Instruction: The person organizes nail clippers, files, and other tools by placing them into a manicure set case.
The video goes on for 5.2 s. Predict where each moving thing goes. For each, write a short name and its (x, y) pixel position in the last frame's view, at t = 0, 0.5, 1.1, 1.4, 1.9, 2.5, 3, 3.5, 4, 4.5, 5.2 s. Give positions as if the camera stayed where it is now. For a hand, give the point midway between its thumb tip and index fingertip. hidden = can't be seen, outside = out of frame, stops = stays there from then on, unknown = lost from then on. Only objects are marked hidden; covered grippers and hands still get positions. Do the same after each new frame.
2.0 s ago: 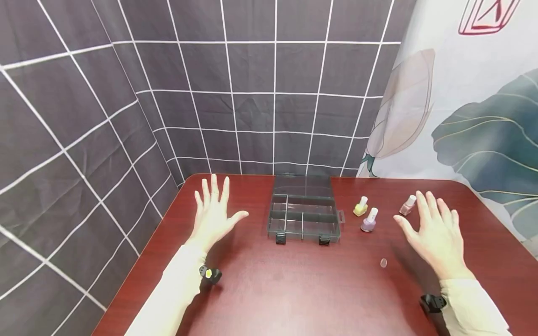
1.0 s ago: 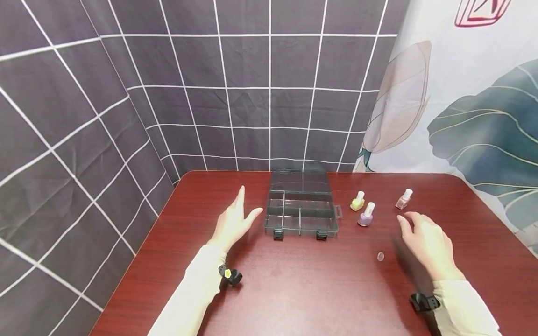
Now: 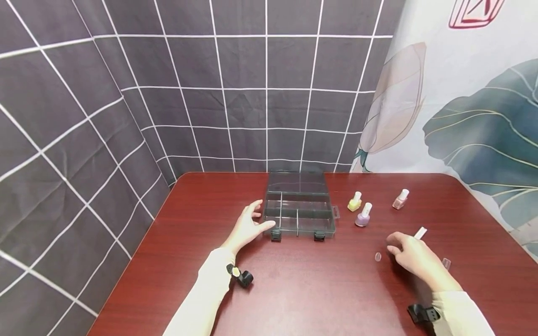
small clear false nail tip: (378, 257) (378, 257) (378, 255) (379, 254) (376, 248) (361, 233) (349, 225) (335, 220) (323, 217) (313, 214) (293, 210)
right hand: (393, 247) (383, 257) (385, 259) (385, 257) (383, 250) (369, 235) (356, 226) (343, 221) (331, 218) (319, 215) (298, 210)

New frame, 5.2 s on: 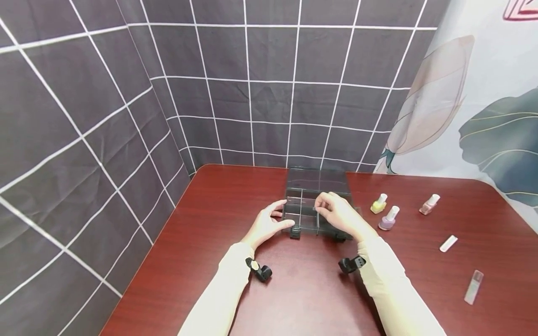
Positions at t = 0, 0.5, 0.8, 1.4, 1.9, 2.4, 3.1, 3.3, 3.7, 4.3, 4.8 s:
small clear false nail tip: (315, 208) (299, 210) (294, 213) hidden hidden hidden hidden hidden hidden hidden hidden
right hand: (321, 209) (305, 210) (299, 214) (303, 213) (318, 214) (336, 217) (357, 225) (362, 228) (375, 232) (402, 233) (425, 225)

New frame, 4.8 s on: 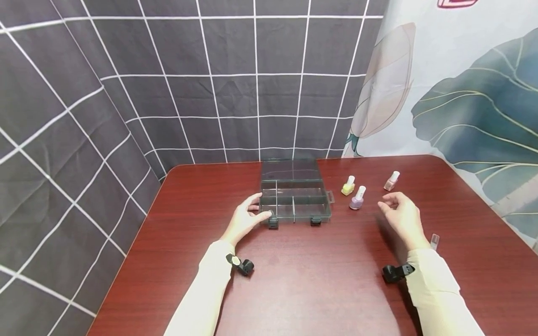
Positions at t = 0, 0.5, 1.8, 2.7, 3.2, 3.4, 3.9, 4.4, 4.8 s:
silver nail clipper: hidden hidden hidden (403, 202) (392, 189) (389, 187) (362, 183) (326, 188) (312, 190)
right hand: (387, 201) (407, 199) (418, 214) (408, 210) (399, 189) (393, 186) (364, 182) (328, 189) (315, 191)

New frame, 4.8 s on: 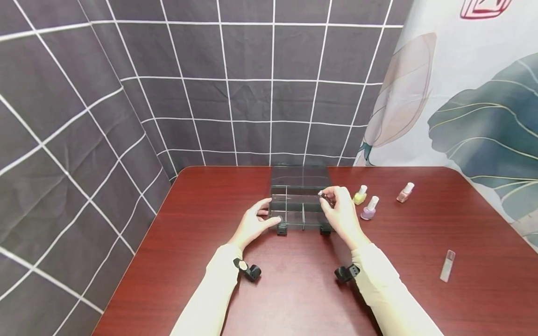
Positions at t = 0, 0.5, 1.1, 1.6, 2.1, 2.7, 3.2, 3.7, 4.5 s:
silver nail clipper: (324, 197) (310, 199) (298, 203) (293, 206) (295, 213) (296, 220) stops
right hand: (327, 198) (312, 200) (300, 205) (296, 207) (297, 206) (323, 208) (340, 209) (357, 216) (402, 223)

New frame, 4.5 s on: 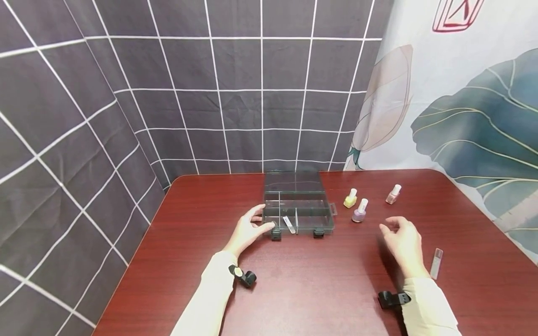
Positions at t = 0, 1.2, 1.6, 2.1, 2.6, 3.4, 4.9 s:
translucent glass nail file: (436, 264) (434, 271) (438, 261) (433, 258) (433, 251) (408, 238) (350, 215)
right hand: (390, 223) (441, 261) (447, 265) (444, 261) (441, 256) (416, 240) (355, 219)

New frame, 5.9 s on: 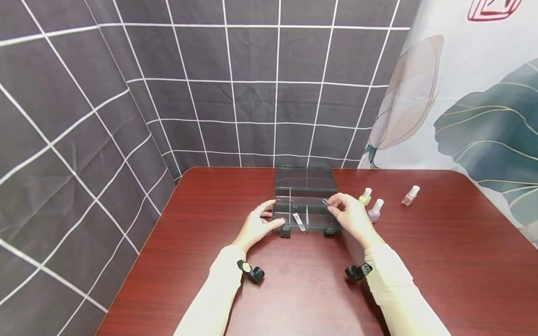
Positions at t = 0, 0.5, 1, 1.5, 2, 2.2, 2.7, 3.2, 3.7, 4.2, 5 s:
translucent glass nail file: (329, 204) (318, 211) (316, 222) stops
purple nail polish bottle: (375, 212) (375, 212) (375, 212) (375, 212) (375, 212) (375, 212) (376, 212) (375, 211) (376, 208) (366, 204) (340, 197)
right hand: (334, 206) (324, 214) (324, 217) (343, 205) (375, 202) (383, 201) (381, 212) (377, 218) (377, 213) (368, 208) (345, 203)

